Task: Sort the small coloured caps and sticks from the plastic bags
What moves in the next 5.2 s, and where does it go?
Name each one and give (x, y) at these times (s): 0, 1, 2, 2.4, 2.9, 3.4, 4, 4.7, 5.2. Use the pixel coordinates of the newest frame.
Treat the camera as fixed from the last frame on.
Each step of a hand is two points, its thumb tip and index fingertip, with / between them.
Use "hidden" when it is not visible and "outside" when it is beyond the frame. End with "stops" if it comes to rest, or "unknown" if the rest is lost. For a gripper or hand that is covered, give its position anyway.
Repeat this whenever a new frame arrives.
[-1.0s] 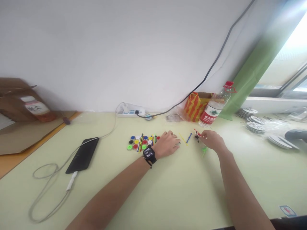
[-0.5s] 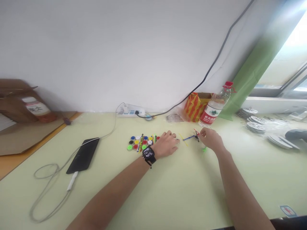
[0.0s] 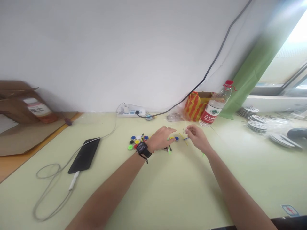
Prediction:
black cap: hidden hidden (198, 136) (199, 136) (182, 130) (178, 132) (179, 137) (180, 148) (179, 145)
black stick: hidden hidden hidden hidden (181, 128) (179, 131) (181, 138) (183, 138) (183, 138)
white cap: (185, 131) (177, 140) (175, 143) (173, 144) (173, 144) (173, 144) hidden hidden hidden
left hand: (176, 140)/(178, 134) (178, 144)/(179, 144) (175, 144)/(174, 141) (174, 139)/(174, 136) (182, 136)/(183, 130) (180, 136)/(182, 132) (180, 141)/(182, 140) (182, 151)/(181, 152) (181, 147)/(181, 147)
right hand: (186, 130)/(187, 131) (184, 133)/(182, 132) (196, 138)/(193, 136) (201, 138)/(198, 135) (184, 133)/(180, 127) (180, 134)/(178, 131) (182, 140)/(182, 139) (196, 134)/(191, 133) (193, 139)/(190, 139)

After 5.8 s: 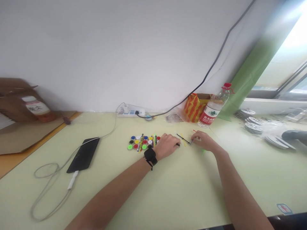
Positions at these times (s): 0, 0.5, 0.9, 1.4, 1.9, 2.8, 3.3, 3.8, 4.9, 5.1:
red stick: (200, 135) (200, 135) (200, 135) (200, 135) (200, 135) (200, 135) (200, 135) (200, 135) (196, 133) (195, 129)
blue stick: (191, 141) (187, 135) (181, 135) hidden hidden (182, 140) (183, 141) (184, 142) stops
left hand: (178, 146)/(179, 147) (177, 145)/(179, 146) (177, 144)/(178, 145) (173, 143)/(172, 142) (175, 143)/(177, 142) (179, 147)/(180, 147) (178, 147)/(180, 147) (177, 148)/(181, 145) (173, 140)/(175, 135) (175, 136)/(177, 131)
right hand: (195, 141)/(192, 141) (190, 137)/(188, 137) (182, 139)/(178, 137) (181, 141)/(176, 139) (185, 142)/(183, 141) (184, 141)/(183, 142) (183, 139)/(184, 141) (185, 141)/(183, 142) (199, 135)/(197, 135) (194, 130)/(193, 131)

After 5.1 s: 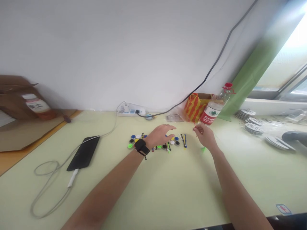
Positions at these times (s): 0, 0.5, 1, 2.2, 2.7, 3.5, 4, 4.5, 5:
red stick: (195, 129) (180, 135) (188, 140) (188, 140) (188, 140) (188, 140) hidden hidden hidden
red cap: (194, 135) (179, 135) (184, 154) hidden (172, 145) stops
green cap: (203, 149) (203, 149) (203, 149) hidden (178, 131) (179, 145) (178, 149) (177, 145) (177, 147)
left hand: (175, 136)/(177, 130) (179, 139)/(180, 139) (184, 160)/(184, 159) (176, 147)/(175, 143) (181, 135)/(184, 131) (181, 147)/(182, 146) (180, 153)/(181, 151) (181, 149)/(181, 144) (158, 130)/(158, 126)
right hand: (194, 130)/(193, 131) (181, 138)/(180, 136) (193, 137)/(192, 136) (191, 129)/(188, 131) (181, 130)/(179, 132) (186, 133)/(183, 130) (185, 138)/(184, 137) (183, 140)/(181, 140) (178, 142)/(176, 138)

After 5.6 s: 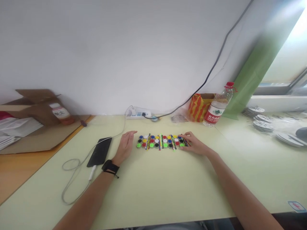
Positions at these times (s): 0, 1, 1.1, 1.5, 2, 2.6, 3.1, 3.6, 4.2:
left hand: (133, 135)/(138, 132) (131, 132)/(135, 131) (128, 131)/(134, 130) (117, 128)/(128, 129) (123, 129)/(124, 138) (127, 131)/(125, 142) (125, 136)/(131, 138) (126, 134)/(128, 141) (151, 161)/(140, 157)
right hand: (182, 149)/(178, 137) (191, 131)/(188, 133) (191, 130)/(188, 132) (197, 127)/(188, 130) (198, 127)/(198, 134) (193, 130)/(197, 138) (191, 131)/(193, 139) (181, 140)/(181, 141) (180, 141)/(179, 142)

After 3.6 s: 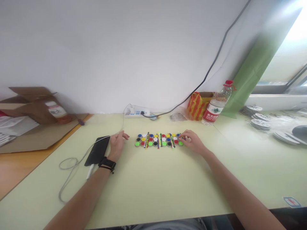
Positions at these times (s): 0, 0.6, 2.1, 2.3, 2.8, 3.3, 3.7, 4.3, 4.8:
red stick: (185, 139) (185, 139) (185, 139) (185, 139) (185, 139) (186, 138) (187, 138) (192, 134) (164, 153)
red cap: (176, 142) (178, 139) (161, 160) (161, 160) (161, 160) (161, 160) (161, 159) (164, 161) (164, 160)
left hand: (124, 132)/(127, 139) (150, 159)/(138, 156) (154, 152)/(152, 154) (160, 164)/(162, 155) (161, 163)/(165, 161) (162, 163)/(164, 160) (161, 162)/(164, 160) (165, 163)/(165, 162) (165, 165)/(161, 156)
right hand: (180, 138)/(179, 139) (179, 139)/(178, 140) outside (167, 170)/(164, 171) (187, 137)/(185, 138) (187, 138)/(187, 139) (188, 138)/(187, 139) (191, 133)/(193, 135) (168, 154)/(166, 154)

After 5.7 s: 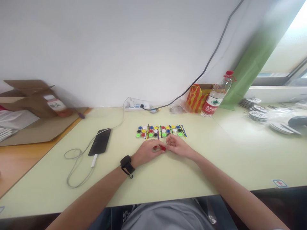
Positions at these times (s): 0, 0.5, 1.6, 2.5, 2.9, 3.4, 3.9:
left hand: (165, 151)/(166, 149) (165, 150)/(165, 150) (164, 149)/(165, 148) (164, 153)/(166, 149) (156, 140)/(159, 138) (157, 140)/(159, 140) (161, 148)/(164, 150)
right hand: (164, 148)/(167, 143) (164, 147)/(167, 143) (168, 147)/(167, 142) (169, 146)/(167, 143) (173, 136)/(182, 150) (179, 132)/(176, 133) (174, 143)/(168, 142)

